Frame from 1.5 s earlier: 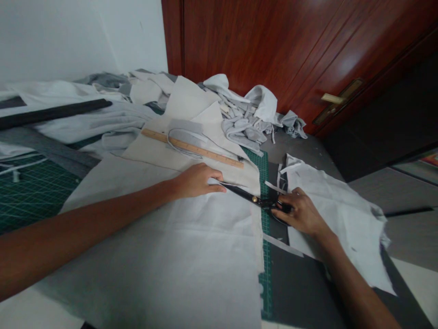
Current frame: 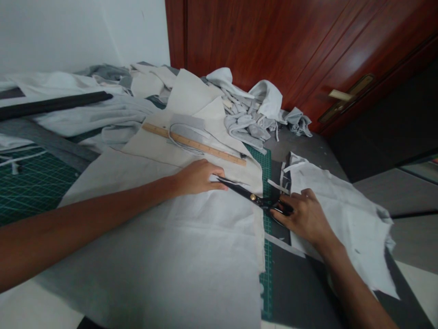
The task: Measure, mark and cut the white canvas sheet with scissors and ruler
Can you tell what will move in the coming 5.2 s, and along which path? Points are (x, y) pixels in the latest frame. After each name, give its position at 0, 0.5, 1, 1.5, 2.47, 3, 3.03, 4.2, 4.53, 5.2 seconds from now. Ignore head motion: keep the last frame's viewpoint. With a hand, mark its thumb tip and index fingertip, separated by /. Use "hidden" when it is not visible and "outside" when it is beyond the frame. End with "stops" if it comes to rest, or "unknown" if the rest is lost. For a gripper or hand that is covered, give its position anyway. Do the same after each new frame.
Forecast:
black tailor scissors: (255, 198) (255, 199) (255, 199) (254, 199) (253, 200) (276, 187) (276, 187) (259, 197) (266, 192) (270, 182)
left hand: (227, 189)/(221, 184) (227, 189)/(222, 184) (228, 189)/(221, 184) (227, 189)/(221, 184) (227, 189)/(222, 184) (226, 188)/(223, 182) (226, 188)/(223, 182) (229, 176)/(224, 180) (224, 161)/(218, 169) (215, 160)/(214, 163)
right hand: (269, 208)/(281, 212) (269, 210)/(283, 215) (270, 211)/(283, 216) (270, 209)/(284, 215) (268, 210)/(282, 217) (287, 201)/(294, 205) (287, 201)/(295, 205) (277, 203)/(287, 207) (281, 201)/(291, 204) (282, 197)/(291, 205)

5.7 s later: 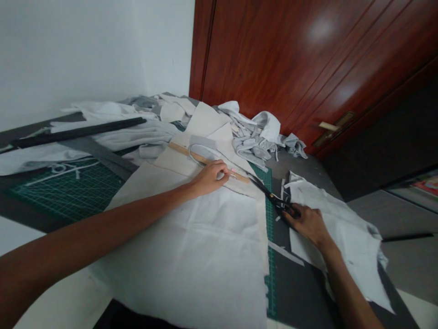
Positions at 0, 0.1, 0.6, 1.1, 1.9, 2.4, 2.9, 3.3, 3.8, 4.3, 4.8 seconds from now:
black tailor scissors: (272, 197) (271, 195) (268, 193) (276, 198) (317, 188) (320, 188) (319, 188) (318, 188) (318, 189) (303, 192) (316, 189)
small black clip: (249, 175) (249, 175) (250, 175) (250, 170) (311, 146) (318, 146) (315, 149) (312, 152) (311, 151) hidden hidden
right hand: (283, 210)/(290, 215) (281, 209)/(288, 213) (275, 207)/(286, 214) (284, 212)/(293, 222) (318, 209)/(307, 220) (319, 210)/(305, 218) unknown

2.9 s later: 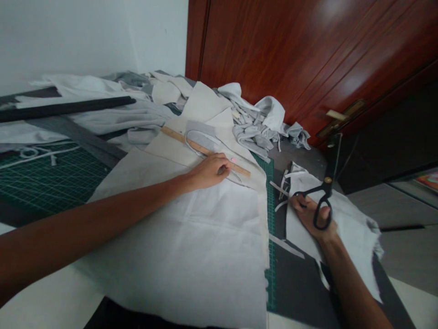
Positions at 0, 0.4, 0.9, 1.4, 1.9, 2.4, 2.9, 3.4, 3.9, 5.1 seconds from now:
black tailor scissors: (327, 181) (326, 181) (325, 182) (308, 185) (324, 181) (318, 185) (319, 189) (315, 188) (309, 186) (275, 189)
small black clip: (333, 136) (330, 140) (329, 138) hidden hidden hidden hidden hidden hidden (257, 154)

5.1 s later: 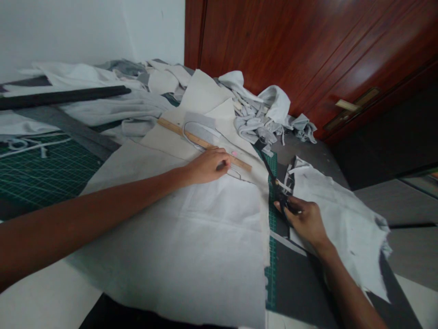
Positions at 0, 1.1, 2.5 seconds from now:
black tailor scissors: (277, 184) (279, 186) (263, 194)
small black clip: (258, 146) (257, 146) (233, 163)
left hand: (227, 166)/(228, 169) (225, 165)/(230, 166) (237, 156)/(230, 164)

